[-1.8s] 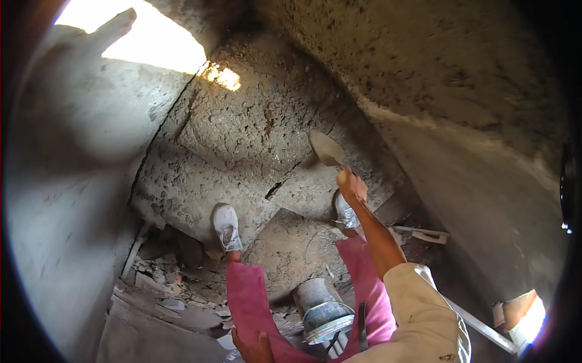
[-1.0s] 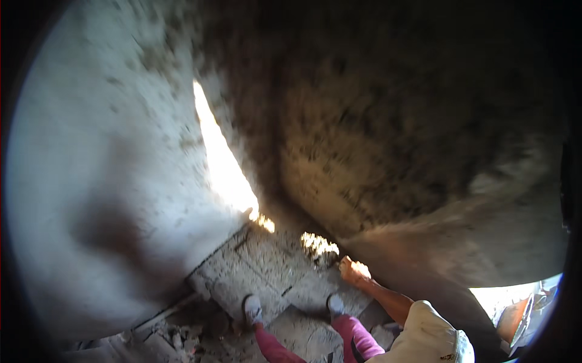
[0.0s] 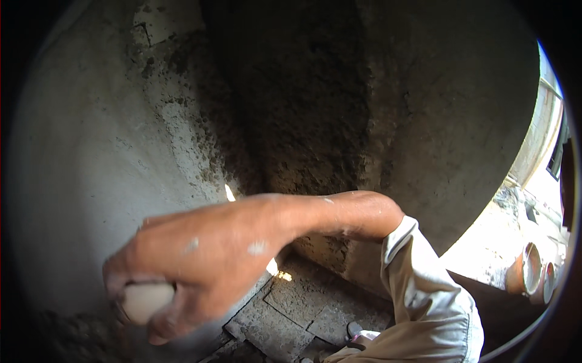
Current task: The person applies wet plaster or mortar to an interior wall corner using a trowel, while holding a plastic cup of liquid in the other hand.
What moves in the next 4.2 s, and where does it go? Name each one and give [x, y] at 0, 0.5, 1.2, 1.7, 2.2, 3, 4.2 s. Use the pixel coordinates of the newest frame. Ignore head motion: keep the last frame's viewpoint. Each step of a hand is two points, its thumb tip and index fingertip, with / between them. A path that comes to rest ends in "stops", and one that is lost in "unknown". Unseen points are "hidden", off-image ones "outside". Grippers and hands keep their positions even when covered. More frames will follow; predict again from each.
steel trowel with pale wooden handle: [123, 313] [507, 173] [373, 105] [437, 99] [369, 35] [341, 20] [412, 45]
left hand: [291, 337]/[278, 331] [272, 349]/[259, 340] [129, 205]/[113, 197] [131, 202]/[114, 194] [128, 207]/[112, 199] [129, 208]/[112, 201] [132, 205]/[116, 198]
right hand: [169, 350]/[139, 310] [517, 198]/[513, 177] [406, 115]/[401, 101] [454, 121]/[459, 103] [397, 45]/[400, 34] [365, 35]/[371, 24] [419, 61]/[437, 63]

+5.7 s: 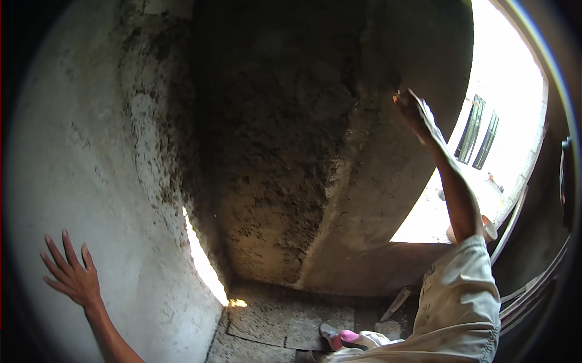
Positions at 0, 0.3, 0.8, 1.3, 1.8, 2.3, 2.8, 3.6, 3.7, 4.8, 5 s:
steel trowel with pale wooden handle: [391, 83] [360, 179] [307, 293] [287, 293] [286, 292] [251, 312] [262, 228] [269, 154] [273, 151] hidden hidden
left hand: [80, 244]/[62, 232] [79, 238]/[62, 222] outside outside outside outside outside [95, 241]/[81, 219] [96, 240]/[82, 220] [95, 228]/[76, 204] [122, 238]/[98, 221]
right hand: [396, 98]/[403, 96] [382, 198]/[389, 186] [320, 296]/[320, 289] [291, 300]/[292, 295] [297, 297]/[298, 294] [283, 298]/[266, 297] [291, 236]/[261, 228] [299, 153]/[282, 150] [302, 150]/[286, 147] [332, 170]/[321, 160] [338, 238]/[330, 230]

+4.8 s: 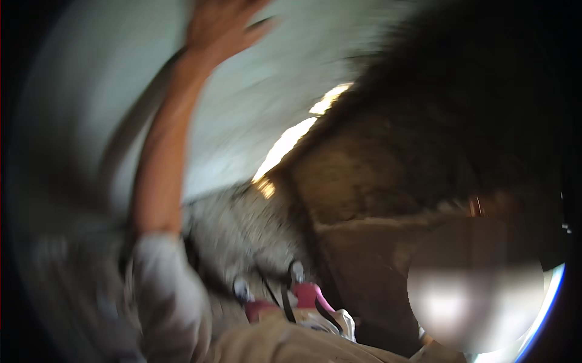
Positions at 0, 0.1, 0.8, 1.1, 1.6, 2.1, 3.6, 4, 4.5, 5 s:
steel trowel with pale wooden handle: hidden hidden [310, 232] [306, 261] [311, 294] [301, 302] [314, 253] [302, 252] [281, 225] [286, 246]
clear plastic cup: hidden hidden outside outside outside outside [237, 212] [200, 189] [191, 163] [182, 165]
left hand: [272, 21]/outside [289, 57]/[289, 18] [299, 358]/outside outside outside outside [241, 214]/[233, 205] [214, 184]/[213, 172] [210, 165]/[209, 152] [202, 164]/[200, 151]
right hand: [460, 208]/[461, 193] [403, 249]/[404, 238] [326, 237]/[326, 231] [325, 265]/[323, 259] [328, 302]/[325, 294] [318, 314]/[317, 305] [313, 266]/[318, 259] [298, 261]/[303, 260] [278, 233]/[283, 231] [283, 251]/[286, 250]

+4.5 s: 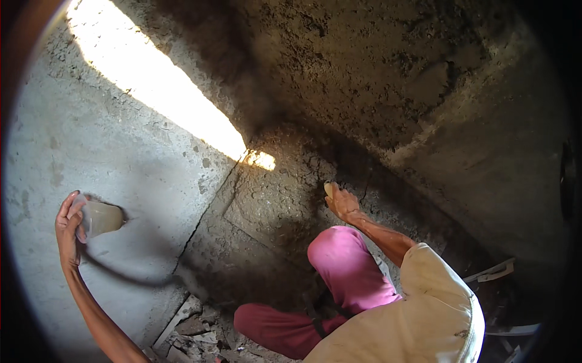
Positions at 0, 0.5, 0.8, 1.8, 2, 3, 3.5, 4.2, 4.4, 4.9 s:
steel trowel with pale wooden handle: [326, 180] [358, 208] [295, 169] [356, 179] [393, 219] [356, 194] [374, 226] [376, 223] [374, 212] [373, 203]
clear plastic cup: [98, 218] [98, 227] [100, 223] [98, 227] [93, 230] [95, 224] [94, 223] stops
left hand: [75, 212]/[74, 193] [75, 218]/[72, 201] [76, 214]/[74, 199] [75, 217]/[70, 202] [73, 220]/[75, 209] [73, 216]/[69, 200] unknown
right hand: [329, 197]/[336, 187] [357, 221]/[363, 213] [321, 186]/[317, 181] [378, 208]/[379, 192] [394, 245]/[400, 236] [362, 233]/[369, 218] [361, 251]/[372, 242] [364, 247]/[373, 242] [363, 235]/[371, 231] [365, 232]/[375, 222]

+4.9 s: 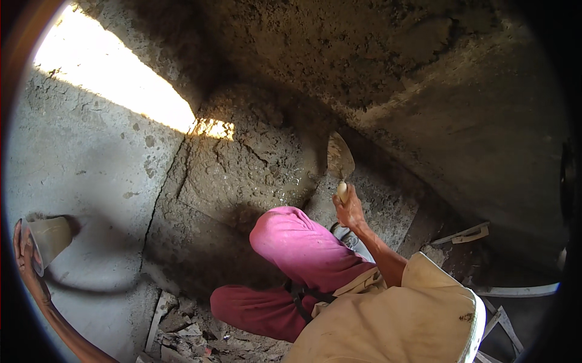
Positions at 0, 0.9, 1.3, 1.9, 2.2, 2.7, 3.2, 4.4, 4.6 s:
steel trowel with pale wooden handle: [341, 165] [334, 181] [257, 133] [255, 212] [252, 157] [218, 196] [197, 238] [209, 233] [176, 260]
clear plastic cup: [47, 239] [51, 236] [48, 233] [45, 228] [49, 228] [50, 232] hidden [48, 226] [47, 225]
right hand: [335, 197]/[345, 186] [333, 206]/[337, 191] [306, 158]/[295, 138] [281, 208]/[278, 198] [271, 174]/[276, 174] [240, 197]/[245, 188] [224, 251]/[226, 243] [222, 262]/[221, 244] [200, 269]/[194, 260]

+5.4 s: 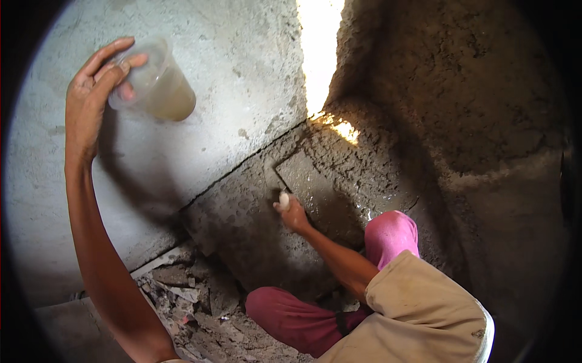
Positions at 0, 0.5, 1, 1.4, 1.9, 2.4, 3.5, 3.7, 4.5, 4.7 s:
steel trowel with pale wooden handle: [276, 181] [257, 193] [307, 160] [314, 185] [353, 176] [322, 149] [313, 118] [323, 118] [281, 147] [286, 159]
clear plastic cup: [156, 84] [162, 84] [146, 92] [160, 80] [148, 90] [154, 85] [149, 94] [149, 90] [160, 88] [146, 97]
left hand: [122, 65]/[129, 44] [119, 69]/[124, 51] [120, 70]/[124, 53] [121, 65]/[126, 49] [118, 71]/[123, 53] [119, 68]/[122, 54] [120, 73]/[120, 62] [120, 67]/[125, 54] [127, 62]/[127, 52] [114, 75]/[114, 65]
right hand: [274, 207]/[281, 202] [238, 211]/[243, 216] [295, 176]/[299, 182] [301, 202]/[305, 205] [350, 201]/[349, 203] [307, 166]/[309, 172] [314, 117]/[311, 124] [325, 124]/[322, 129] [265, 147]/[264, 153] [273, 164]/[271, 171]

